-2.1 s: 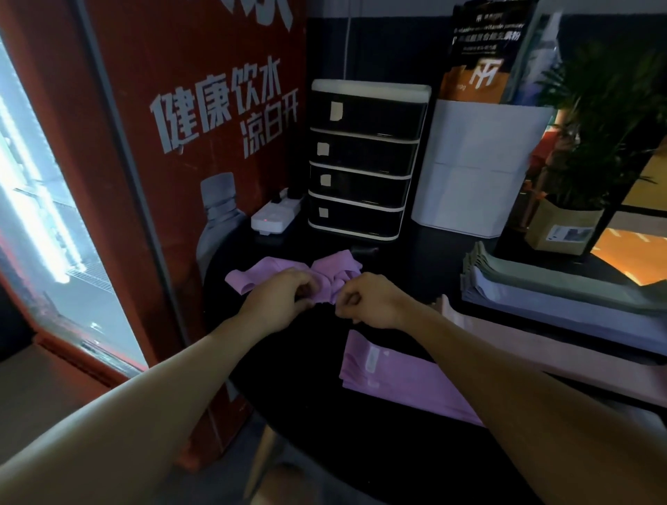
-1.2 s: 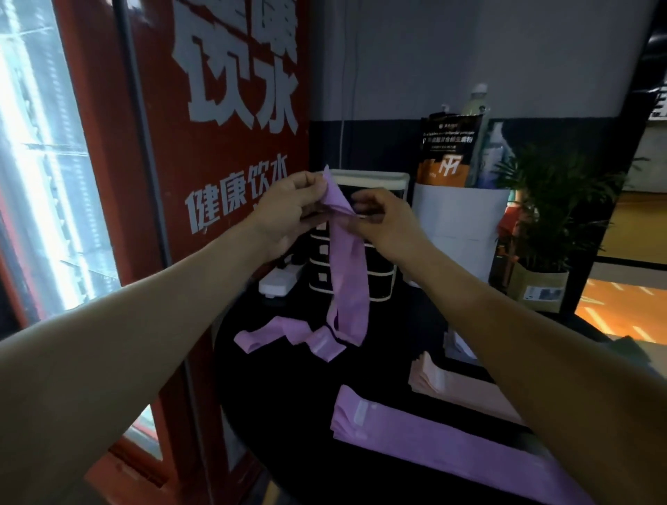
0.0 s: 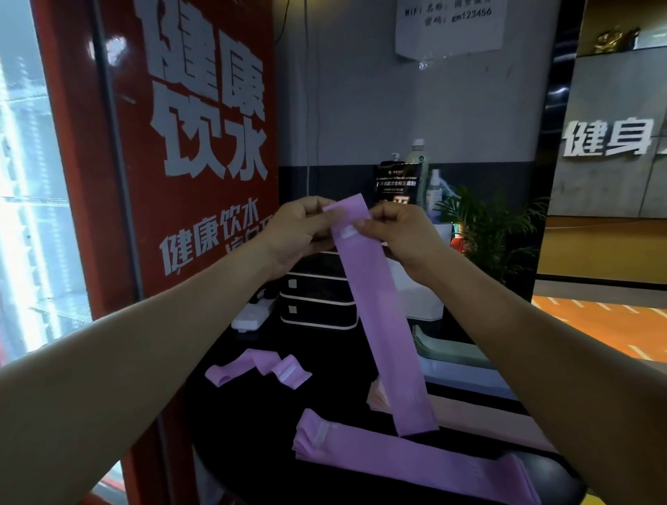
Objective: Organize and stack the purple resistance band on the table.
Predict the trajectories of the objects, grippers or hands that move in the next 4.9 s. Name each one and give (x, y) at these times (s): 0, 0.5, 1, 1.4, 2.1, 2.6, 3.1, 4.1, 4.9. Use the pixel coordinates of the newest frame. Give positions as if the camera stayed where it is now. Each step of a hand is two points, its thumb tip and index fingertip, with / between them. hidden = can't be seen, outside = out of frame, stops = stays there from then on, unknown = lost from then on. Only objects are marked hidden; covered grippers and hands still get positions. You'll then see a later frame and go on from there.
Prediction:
purple resistance band: (384, 314) (361, 304) (375, 324) (388, 311) (385, 353) (394, 420) (406, 455) (366, 449) hidden
left hand: (340, 207)/(348, 212) (364, 214)/(376, 217) (384, 223)/(394, 235) (374, 208)/(379, 208) (304, 298)/(308, 294) (303, 366)/(309, 370) (306, 418)/(303, 422) (307, 417)/(298, 414) (293, 442)/(299, 416)
right hand: (351, 224)/(358, 228) (375, 209)/(375, 214) (383, 225)/(389, 227) (377, 306)/(376, 283) (469, 375)/(474, 381) (490, 430)/(504, 435) (514, 453)/(522, 457) (350, 472)/(357, 427) (299, 460)/(306, 408)

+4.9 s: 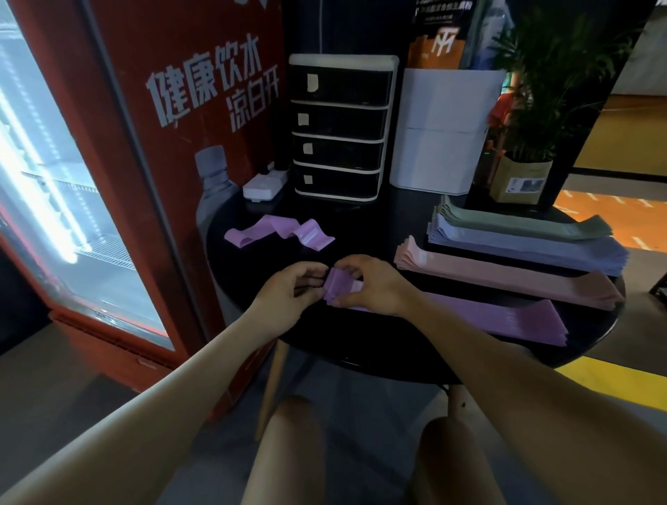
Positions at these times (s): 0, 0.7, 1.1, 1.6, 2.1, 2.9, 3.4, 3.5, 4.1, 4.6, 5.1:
purple resistance band: (279, 227) (279, 227) (279, 227) (279, 227) (277, 210) (282, 205) (315, 177) (316, 180) (376, 117) (371, 115) (386, 117)
stack of purple resistance bands: (443, 310) (419, 305) (439, 311) (420, 312) stops
left hand: (323, 291)/(329, 268) (360, 281)/(364, 248) (424, 321)/(433, 286) (429, 305)/(431, 273) (329, 244)/(332, 229) (301, 253)/(312, 237) (326, 152)/(328, 151) (324, 134)/(329, 135) (351, 26)/(358, 73) (371, 51)/(381, 57) (317, 71)/(330, 75)
right hand: (330, 305)/(333, 264) (398, 315)/(398, 263) (471, 336)/(468, 292) (467, 312)/(463, 276) (358, 246)/(354, 229) (330, 241)/(331, 239) (335, 151)/(339, 153) (342, 134)/(348, 138) (364, 66)/(361, 65) (371, 74)/(362, 62) (419, 183)/(431, 182)

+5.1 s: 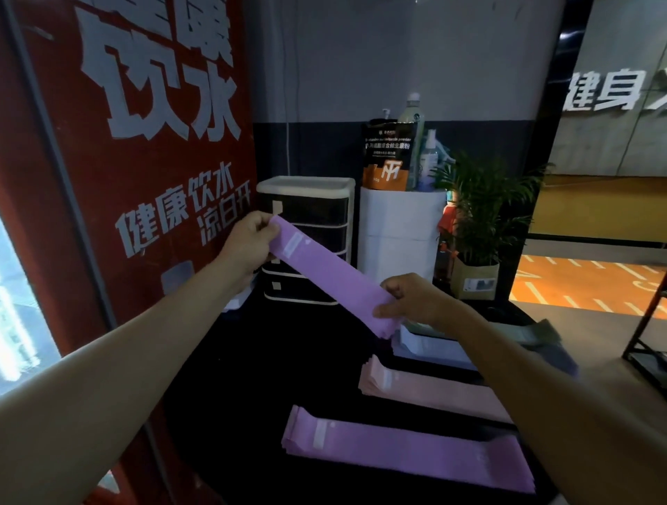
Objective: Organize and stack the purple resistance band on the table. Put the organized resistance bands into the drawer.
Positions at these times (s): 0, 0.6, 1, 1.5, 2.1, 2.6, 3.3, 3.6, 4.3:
purple resistance band: (333, 275) (365, 353) (395, 433) (404, 460) hidden hidden hidden hidden hidden
stack of purple resistance bands: (406, 452) (406, 452) (406, 452) (406, 452) (406, 462) (397, 457) (403, 465) (356, 368) (356, 368)
left hand: (274, 222)/(285, 226) (271, 300)/(279, 303) (292, 359)/(295, 356) (296, 404)/(296, 401) (317, 412)/(310, 387) (355, 458)/(360, 409) (355, 459)/(366, 413) (358, 409)/(362, 377) (280, 270)/(277, 261)
right hand: (375, 315)/(386, 313) (457, 389)/(459, 379) (493, 422)/(501, 414) (517, 436)/(517, 432) (456, 439)/(460, 412) (412, 471)/(411, 423) (412, 472)/(408, 424) (404, 432)/(403, 392) (345, 276)/(353, 267)

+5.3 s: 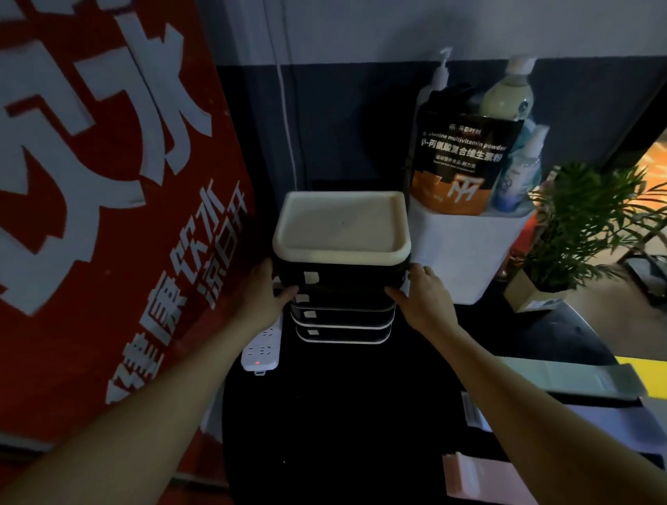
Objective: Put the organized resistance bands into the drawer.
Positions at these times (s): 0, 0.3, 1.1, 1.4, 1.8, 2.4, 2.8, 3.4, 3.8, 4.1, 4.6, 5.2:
stack of purple resistance bands: outside outside outside outside outside outside outside outside outside outside outside (450, 377)
black plastic drawer: (340, 276) (338, 282) (338, 307) (340, 292) stops
left hand: (295, 284)/(280, 262) (296, 281)/(278, 261) (281, 330)/(268, 301) (280, 360)/(268, 329) (347, 480)/(346, 442) outside outside outside outside outside outside (406, 368)/(391, 348)
right hand: (387, 287)/(406, 278) (387, 285)/(407, 278) (390, 338)/(408, 324) (398, 358)/(418, 335) (444, 499)/(461, 477) outside outside outside outside outside outside (495, 386)/(501, 379)

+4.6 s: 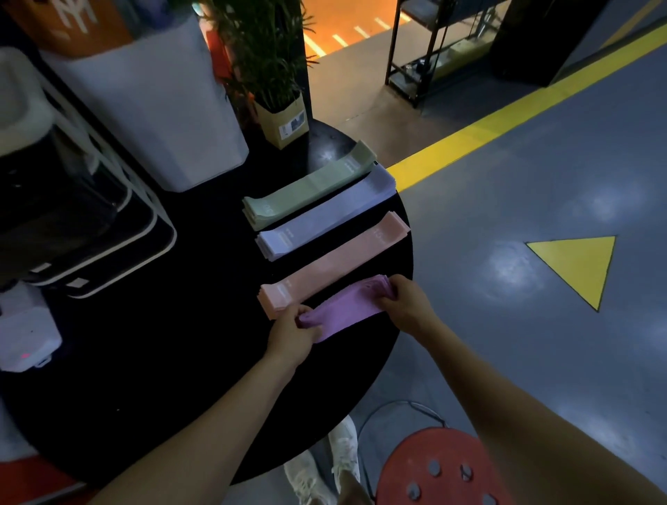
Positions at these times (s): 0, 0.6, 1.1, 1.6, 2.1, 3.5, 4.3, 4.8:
stack of purple resistance bands: (347, 306) (106, 212) outside outside outside hidden hidden hidden
black plastic drawer: (50, 213) (50, 213) (50, 213) (50, 213) (40, 240) (24, 197) (6, 200) (6, 200)
black plastic drawer: hidden hidden hidden hidden hidden (18, 219) (54, 234) (52, 257)
left hand: (318, 330)/(313, 317) (64, 234)/(26, 223) outside outside outside outside (1, 265)/outside outside
right hand: (381, 298)/(387, 296) (182, 198)/(183, 187) (0, 176)/(2, 171) (18, 192)/(37, 184) (57, 233)/(89, 201) (67, 166)/(80, 132) (103, 213)/(115, 188) (105, 247)/(127, 212)

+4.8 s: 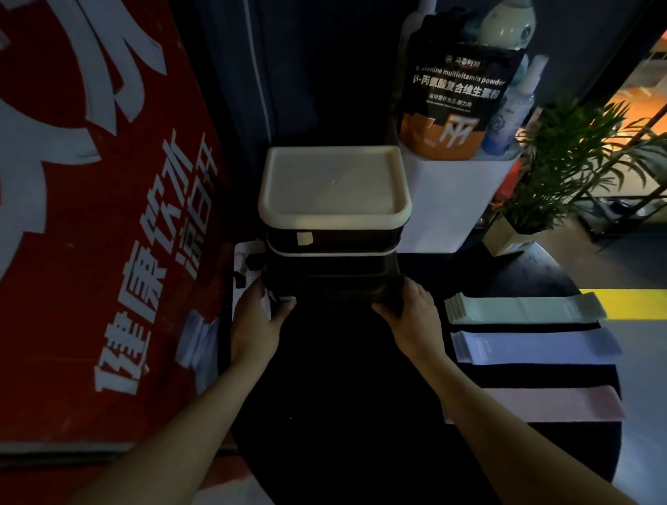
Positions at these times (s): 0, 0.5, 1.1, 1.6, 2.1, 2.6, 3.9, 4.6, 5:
black plastic drawer: (333, 287) (333, 297) (303, 287) stops
stack of pink resistance bands: (537, 405) (537, 405) (537, 405) (539, 409) (539, 410) (477, 417) (507, 419) (505, 425) (511, 415)
left hand: (293, 297)/(280, 274) (289, 320)/(272, 298) (368, 386)/(355, 363) (456, 406)/(427, 389) (455, 403)/(442, 396) (404, 399)/(399, 390) (473, 414)/(452, 395) (480, 429)/(472, 409) (479, 414)/(474, 395)
right hand: (375, 302)/(395, 279) (378, 323)/(395, 295) (479, 402)/(486, 383) (513, 420)/(517, 408) (514, 427)/(515, 415) (454, 423)/(453, 406) (539, 425)/(557, 415) (530, 429)/(536, 426) (534, 422)/(548, 426)

